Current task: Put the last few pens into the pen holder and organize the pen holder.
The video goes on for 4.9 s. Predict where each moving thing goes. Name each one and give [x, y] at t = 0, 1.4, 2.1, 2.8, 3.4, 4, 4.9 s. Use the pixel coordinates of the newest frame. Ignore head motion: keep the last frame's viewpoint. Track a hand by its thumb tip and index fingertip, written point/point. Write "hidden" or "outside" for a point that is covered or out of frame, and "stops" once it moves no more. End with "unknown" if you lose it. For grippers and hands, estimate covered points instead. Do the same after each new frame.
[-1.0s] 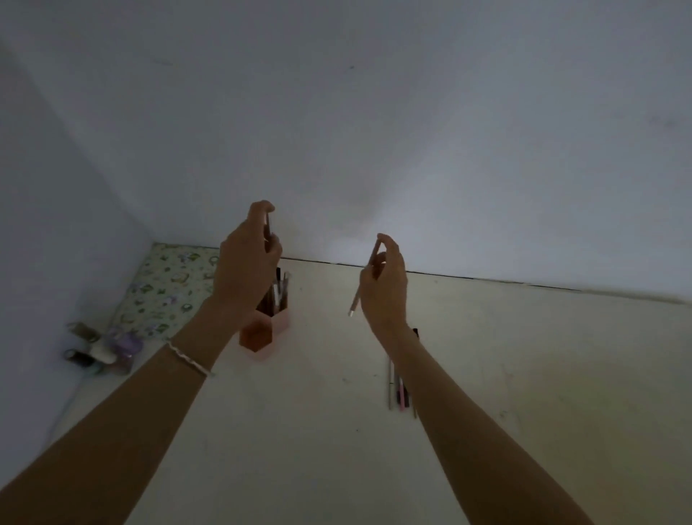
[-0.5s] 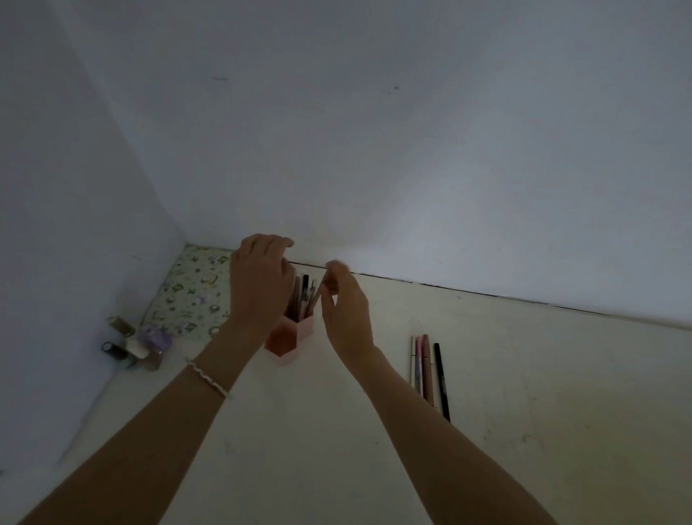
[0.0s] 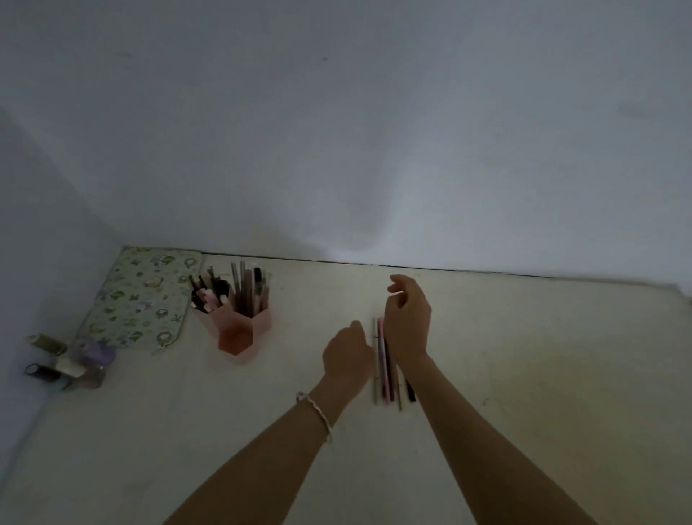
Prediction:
cream pen: [375, 362] [238, 244] hidden hidden hidden hidden hidden
black pen: [410, 390] [339, 281] [253, 296] hidden hidden hidden hidden
thin lilac brush pen: [382, 363] [382, 363] [382, 363] [382, 363] [363, 313] [283, 269] hidden
beige pen: [398, 388] [398, 388] [398, 388] [398, 388] [401, 378] [374, 313] [265, 295]
left hand: [361, 343]/[361, 335] [264, 250]/[232, 184] [231, 266]/[237, 243] [363, 353]/[356, 339] [344, 310]/[339, 293] [298, 264]/[281, 215] [229, 259]/[233, 234]
right hand: [399, 303]/[392, 280] [348, 269]/[355, 235] [274, 286]/[269, 269] [430, 316]/[424, 296] [396, 337]/[396, 339] [374, 295]/[380, 271] [275, 286]/[272, 268]

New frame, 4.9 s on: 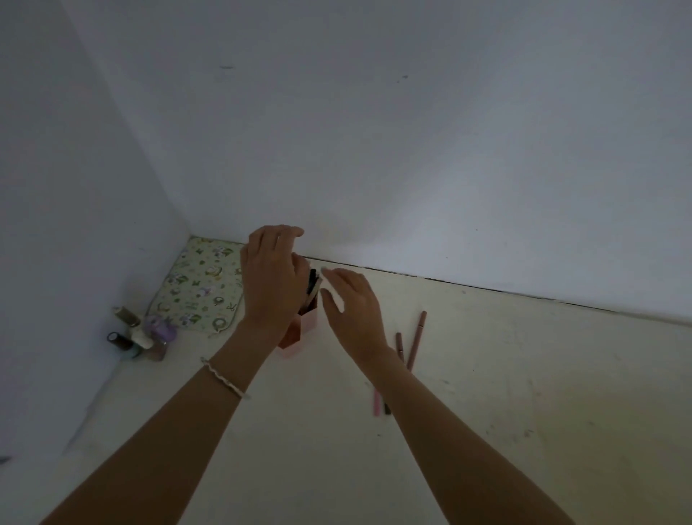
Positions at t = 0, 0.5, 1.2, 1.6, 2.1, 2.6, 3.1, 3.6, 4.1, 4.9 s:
pink hexagonal pen holder: [298, 330] [298, 330] [298, 330] [298, 330] [298, 330] [298, 330] [298, 330] [298, 330] [298, 330] [280, 295]
pink pen: [376, 402] [376, 402] [373, 261] [333, 275] [300, 286] [300, 286] [300, 286] hidden hidden [301, 254]
rose-brown pen: [416, 340] [416, 340] [429, 322] [381, 271] hidden hidden hidden hidden hidden hidden
dark brown pen: [387, 407] [387, 407] [387, 407] [387, 407] [387, 407] [387, 407] [422, 295] [328, 250] hidden hidden
rose-brown pen: [400, 349] [400, 349] [400, 349] [400, 349] [400, 349] [400, 349] [400, 349] [397, 308] [310, 283] hidden
left hand: [290, 258]/[296, 235] [379, 348]/[370, 333] [364, 255]/[362, 212] [304, 263]/[305, 246] [276, 259]/[282, 239] [402, 363]/[389, 343] [404, 303]/[405, 270] [318, 251]/[313, 221] [276, 265]/[277, 253] [274, 263]/[255, 251]
right hand: [328, 288]/[327, 270] [453, 313]/[445, 294] [427, 323]/[432, 294] [382, 270]/[397, 241] [322, 295]/[321, 275] [446, 313]/[438, 295] [453, 334]/[453, 316] [396, 300]/[404, 270] [323, 281]/[334, 259] [276, 322]/[309, 272]

